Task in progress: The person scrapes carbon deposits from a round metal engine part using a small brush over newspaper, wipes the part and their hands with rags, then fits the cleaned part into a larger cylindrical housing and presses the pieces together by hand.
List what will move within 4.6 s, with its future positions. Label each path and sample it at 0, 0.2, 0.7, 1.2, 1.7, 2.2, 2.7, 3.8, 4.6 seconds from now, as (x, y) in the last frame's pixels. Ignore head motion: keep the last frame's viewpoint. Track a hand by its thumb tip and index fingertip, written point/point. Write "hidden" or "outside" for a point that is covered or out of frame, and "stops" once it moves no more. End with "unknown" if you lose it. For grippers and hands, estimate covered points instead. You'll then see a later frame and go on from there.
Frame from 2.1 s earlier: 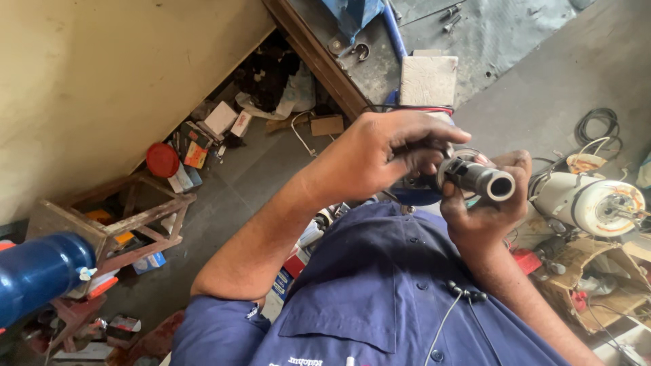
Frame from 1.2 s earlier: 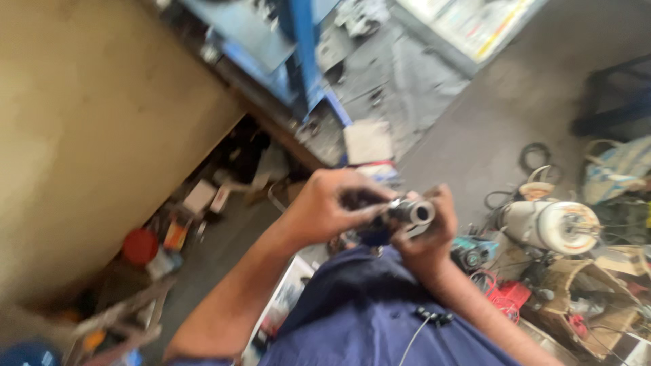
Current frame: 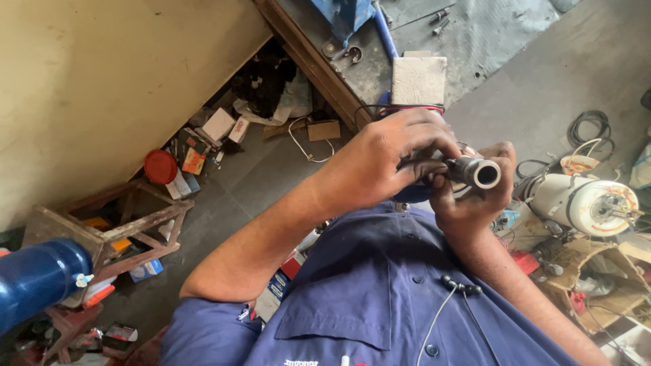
cylindrical housing with hollow metal shaft: (469, 172) (473, 173) (473, 174) (467, 180) (467, 182) (440, 174) (429, 166) (412, 134) (423, 126)
small metal piece: hidden hidden hidden hidden hidden hidden hidden (476, 135) (440, 134)
left hand: (442, 174)/(453, 151) (441, 171)/(450, 150) (437, 183)/(448, 165) (443, 175)/(447, 153) (447, 182)/(444, 173) (422, 207)/(424, 163) (443, 196)/(419, 154) (425, 146)/(395, 122) (432, 143)/(410, 114)
right hand: (436, 170)/(473, 164) (438, 169)/(475, 164) (436, 173)/(475, 167) (438, 176)/(470, 171) (436, 181)/(469, 169) (420, 180)/(449, 163) (443, 176)/(442, 151) (486, 131)/(465, 129) (445, 135)/(461, 124)

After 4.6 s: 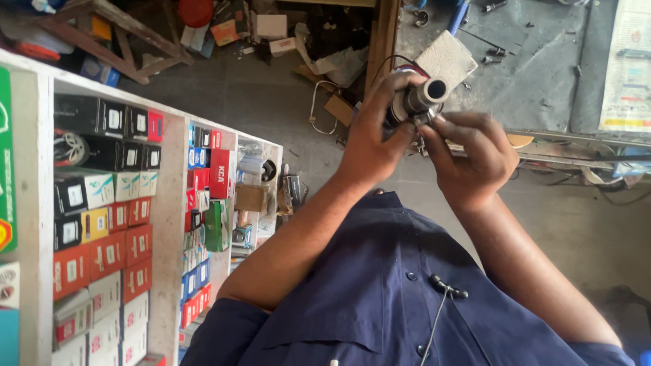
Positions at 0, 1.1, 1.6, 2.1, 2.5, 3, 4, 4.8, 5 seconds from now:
cylindrical housing with hollow metal shaft: (417, 100) (446, 104) (447, 101) (432, 100) (411, 117) (391, 151) (408, 146) (408, 143) (405, 148)
left hand: (411, 123)/(417, 79) (439, 129)/(438, 86) (437, 128)/(435, 86) (428, 125)/(426, 83) (404, 142)/(392, 91) (388, 177)/(362, 136) (403, 165)/(382, 130) (432, 165)/(390, 117) (431, 167)/(390, 119)
right hand: (424, 125)/(442, 122) (455, 124)/(454, 119) (472, 120)/(478, 114) (433, 120)/(448, 95) (427, 144)/(434, 95) (416, 169)/(385, 110) (410, 169)/(400, 114) (423, 170)/(404, 104) (434, 180)/(408, 108)

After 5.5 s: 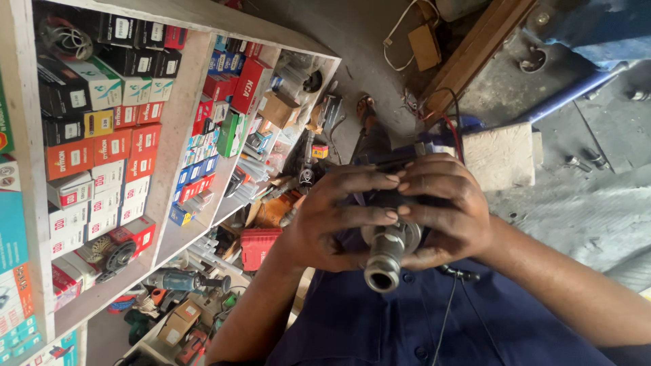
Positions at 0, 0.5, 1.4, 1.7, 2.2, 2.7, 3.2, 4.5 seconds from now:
cylindrical housing with hollow metal shaft: (390, 244) (391, 251) (420, 217) (428, 219) (432, 211) (420, 199) (397, 190) (372, 201)
left hand: (385, 259)/(389, 217) (377, 264)/(381, 212) (381, 205)/(404, 180) (383, 205)/(423, 174) (388, 206)/(430, 178) (380, 215)/(427, 174) (367, 208)/(409, 163) (349, 220)/(385, 169)
right hand: (388, 256)/(402, 209) (395, 269)/(406, 216) (406, 238)/(456, 208) (397, 223)/(471, 202) (399, 230)/(479, 195) (410, 223)/(454, 188) (391, 216)/(430, 177) (369, 222)/(407, 188)

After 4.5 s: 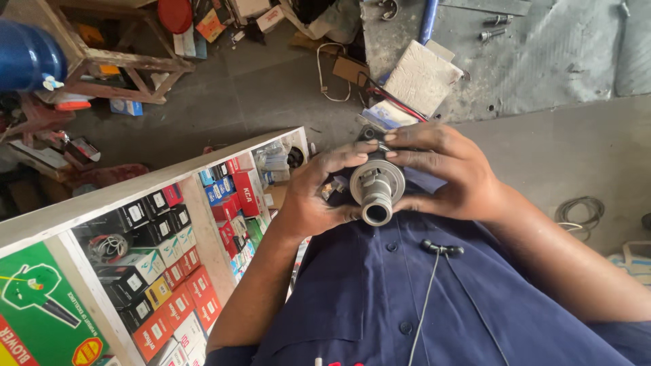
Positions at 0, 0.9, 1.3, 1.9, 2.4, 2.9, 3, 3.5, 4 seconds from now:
cylindrical housing with hollow metal shaft: (376, 188) (384, 171) (397, 155) (400, 149) (396, 159) (389, 160) (386, 160) (390, 169) (401, 166)
left hand: (373, 217)/(363, 158) (377, 208)/(372, 140) (368, 163)/(372, 101) (383, 156)/(377, 91) (374, 159)/(365, 94) (371, 163)/(360, 97) (372, 165)/(360, 97) (370, 180)/(365, 123) (394, 205)/(377, 145)
right hand: (392, 207)/(392, 157) (387, 205)/(402, 138) (421, 165)/(425, 96) (420, 156)/(425, 78) (416, 152)/(420, 81) (406, 153)/(417, 97) (403, 157)/(411, 100) (412, 166)/(415, 135) (411, 200)/(422, 136)

